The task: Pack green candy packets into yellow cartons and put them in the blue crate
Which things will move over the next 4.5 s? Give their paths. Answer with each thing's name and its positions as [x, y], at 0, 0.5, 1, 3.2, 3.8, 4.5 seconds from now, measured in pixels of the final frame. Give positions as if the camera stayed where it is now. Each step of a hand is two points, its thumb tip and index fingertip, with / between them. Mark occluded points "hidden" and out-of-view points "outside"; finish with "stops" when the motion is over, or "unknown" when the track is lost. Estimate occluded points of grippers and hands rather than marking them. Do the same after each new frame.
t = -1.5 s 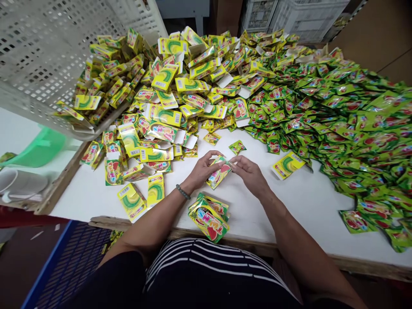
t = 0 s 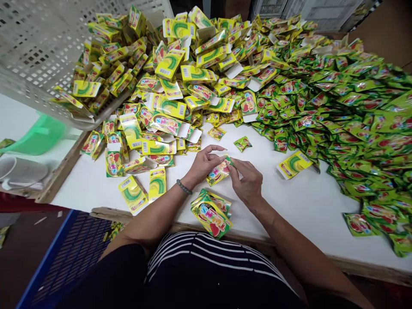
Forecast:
yellow candy carton: [219, 172] [222, 187] stops
yellow candy carton: [167, 124] [167, 124] [167, 124] [232, 158] [233, 160] [227, 164]
small green candy packet: [243, 143] [243, 143] [239, 148] [260, 148] [248, 155] hidden
left hand: [229, 158]/[223, 151] [236, 177]/[237, 164] [220, 137]/[220, 130] [230, 164]/[232, 150] [239, 170]/[234, 157] [240, 165]/[232, 157]
right hand: [229, 165]/[224, 161] [237, 156]/[232, 162] [236, 148]/[243, 145] [260, 146]/[255, 147] [246, 154]/[247, 152] [236, 155]/[235, 149]

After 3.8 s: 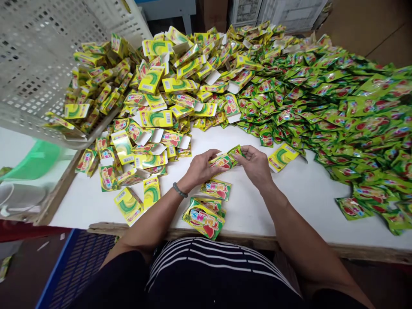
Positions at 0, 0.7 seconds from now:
yellow candy carton: [220, 161] [212, 166]
right hand: [231, 154]/[234, 152] [222, 156]/[221, 151]

